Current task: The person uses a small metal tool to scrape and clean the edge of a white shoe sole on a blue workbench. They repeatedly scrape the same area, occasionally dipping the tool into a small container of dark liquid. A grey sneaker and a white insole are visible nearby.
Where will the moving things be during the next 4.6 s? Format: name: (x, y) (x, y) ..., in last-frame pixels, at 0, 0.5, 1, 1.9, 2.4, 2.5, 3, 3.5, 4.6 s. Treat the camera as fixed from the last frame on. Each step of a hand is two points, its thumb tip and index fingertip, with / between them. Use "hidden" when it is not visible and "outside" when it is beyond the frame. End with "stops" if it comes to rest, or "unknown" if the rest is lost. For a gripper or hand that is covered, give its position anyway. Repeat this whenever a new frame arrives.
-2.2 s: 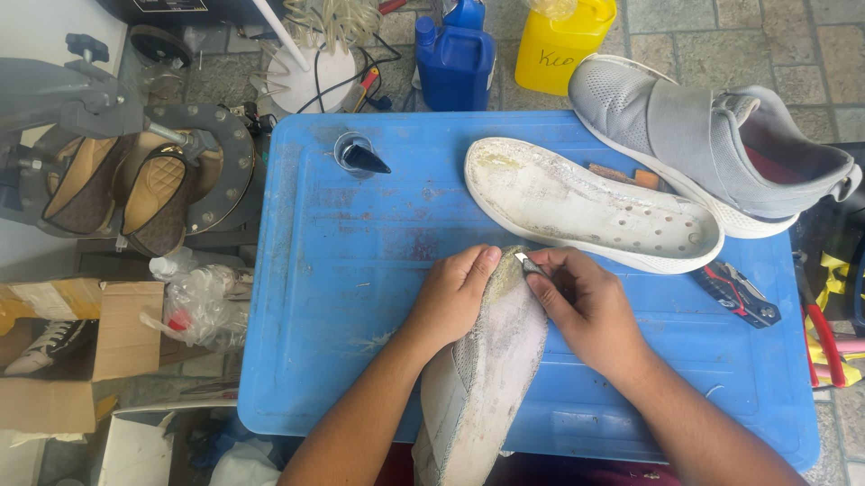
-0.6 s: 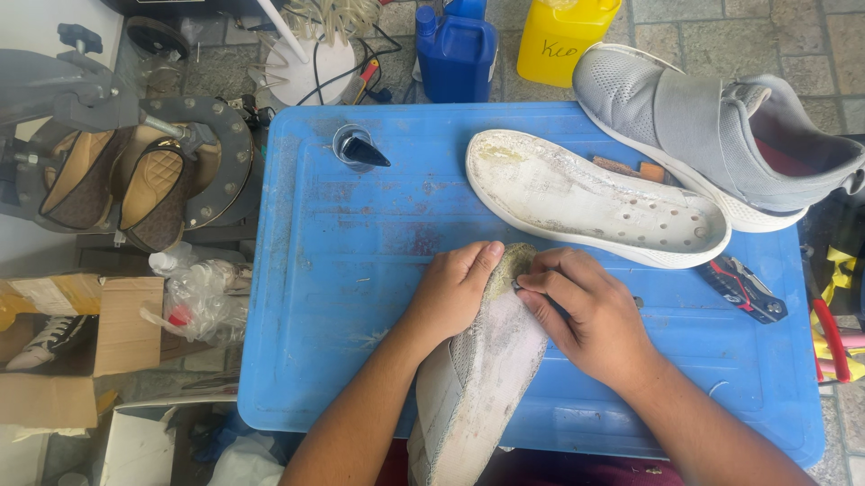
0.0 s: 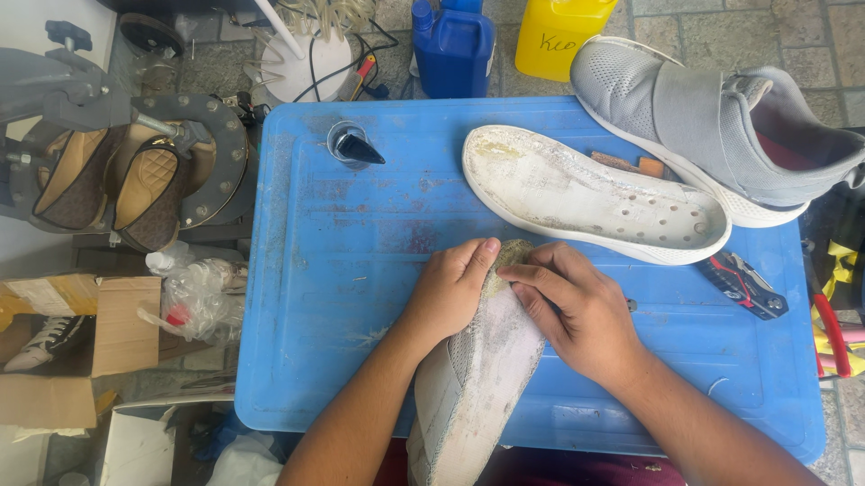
right hand: (516, 292)/(505, 270) (523, 287)/(512, 264) (517, 290)/(505, 268) (519, 292)/(521, 276) (515, 302)/(517, 287) (511, 310)/(513, 295) (515, 297)/(519, 284) stops

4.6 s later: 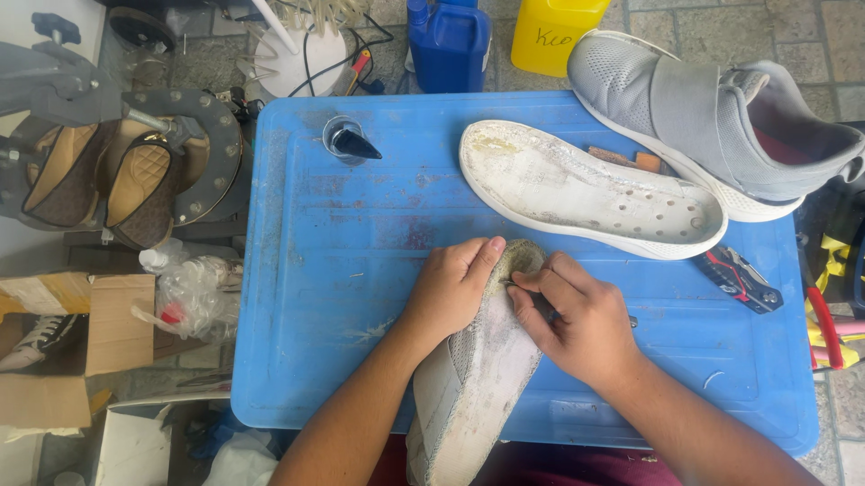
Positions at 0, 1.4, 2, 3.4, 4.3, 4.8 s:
grey sneaker upper without sole: (474, 364) (474, 364) (447, 388) (461, 349) (468, 378) (468, 378)
slim metal utility knife: (549, 300) (547, 301) (518, 335) (562, 336) hidden hidden
black brush with pointed handle: (355, 144) (355, 144) (355, 144) (355, 144) (355, 144) (403, 152)
small clear cup: (342, 138) (342, 138) (342, 138) (342, 138) (342, 138) (369, 176)
left hand: (501, 239)/(496, 260) (494, 235)/(492, 255) (435, 331)/(432, 314) (482, 382)/(466, 312) (428, 215)/(390, 176) (407, 194)/(373, 159)
right hand: (515, 295)/(520, 281) (512, 292)/(514, 281) (488, 335)/(471, 313) (548, 341)/(556, 324) (457, 258)/(476, 198) (424, 154)/(421, 143)

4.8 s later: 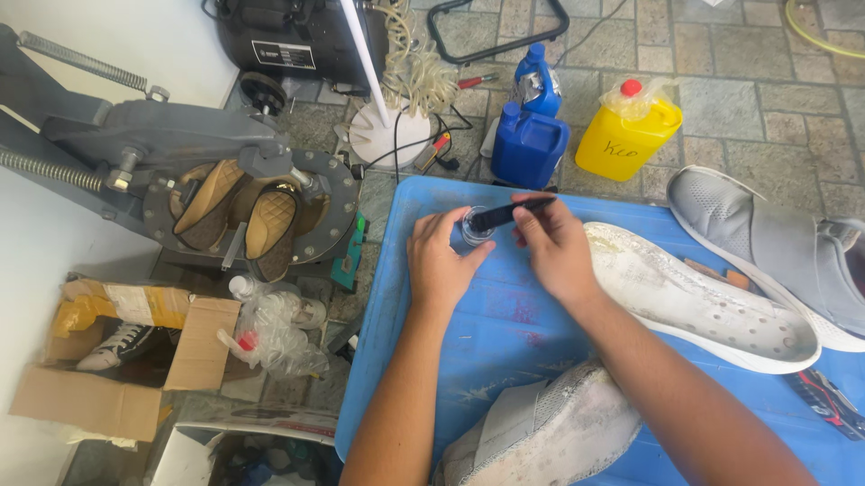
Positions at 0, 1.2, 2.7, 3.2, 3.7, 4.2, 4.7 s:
black brush with pointed handle: (507, 213) (446, 173) (438, 164) (442, 164) (455, 165) (445, 160) (446, 156)
small clear cup: (472, 228) (448, 206) (449, 206) stops
left hand: (491, 246)/(468, 212) (475, 232)/(451, 193) stops
right hand: (517, 215)/(513, 205) (461, 191)/(471, 176) (461, 192)/(468, 173) stops

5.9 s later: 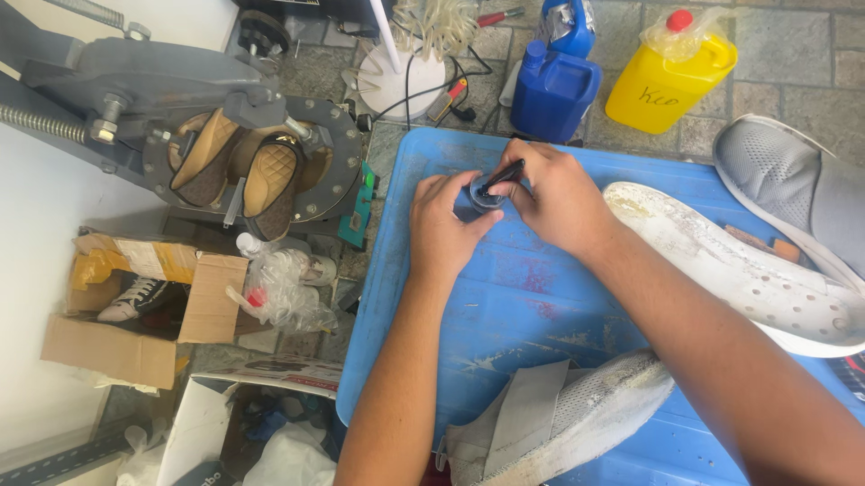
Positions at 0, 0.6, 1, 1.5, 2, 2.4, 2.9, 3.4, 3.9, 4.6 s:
black brush with pointed handle: (503, 177) (500, 189) (496, 193) (499, 191) (502, 183) (513, 156) (505, 153) (484, 146) (476, 141) (476, 141)
small clear cup: (482, 194) (485, 194) (483, 194) (483, 193) (483, 194) (492, 190) (487, 187) (472, 177) (457, 171) (457, 171)
left hand: (500, 216)/(478, 177) (506, 215)/(479, 174) (510, 213)/(480, 172) (508, 213)/(480, 174) (506, 214)/(479, 170) (461, 219)/(441, 168) (406, 196)/(389, 169) (391, 199)/(385, 207) (400, 199)/(379, 210) (341, 312)/(334, 317)
right hand: (496, 194)/(508, 177) (504, 203)/(501, 183) (504, 204)/(501, 185) (502, 204)/(501, 186) (498, 193)/(504, 180) (504, 155)/(534, 160) (495, 218)/(506, 168) (481, 205)/(489, 169) (535, 218)/(548, 163) (809, 391)/(855, 359)

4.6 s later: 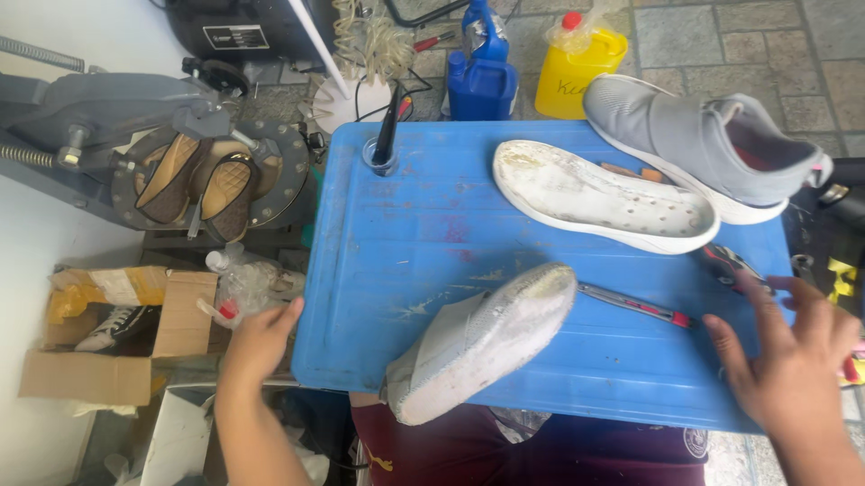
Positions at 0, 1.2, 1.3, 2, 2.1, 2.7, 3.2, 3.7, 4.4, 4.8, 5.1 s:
slim metal utility knife: (635, 305) (644, 315) (650, 298) (618, 317) (621, 329) (619, 325) (611, 303) (604, 298) (599, 287) (605, 292) (602, 295)
left hand: (300, 302)/(297, 311) (547, 339)/(523, 288) (537, 338)/(524, 285) (532, 346)/(541, 304) (530, 348)/(540, 308) (532, 372)/(561, 330) (532, 377)/(550, 331) stops
right hand: (711, 322)/(741, 286) (639, 321)/(643, 290) (640, 312)/(641, 282) (608, 327)/(591, 312) (605, 323)/(592, 313) (602, 341)/(597, 323) (576, 343)/(574, 325) (570, 342)/(568, 325) (582, 335)/(569, 325) stops

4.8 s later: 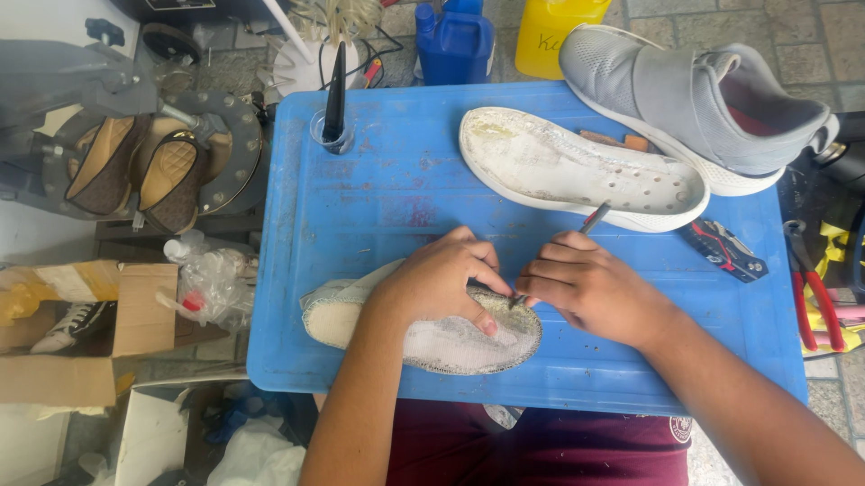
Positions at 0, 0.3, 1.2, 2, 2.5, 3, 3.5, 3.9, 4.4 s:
left hand: (487, 345)/(505, 298) (487, 344)/(504, 298) (487, 345)/(503, 297) (487, 343)/(500, 300) (486, 343)/(500, 301) (488, 343)/(500, 300) (486, 345)/(509, 301) (486, 343)/(509, 301) (507, 345)/(510, 299)

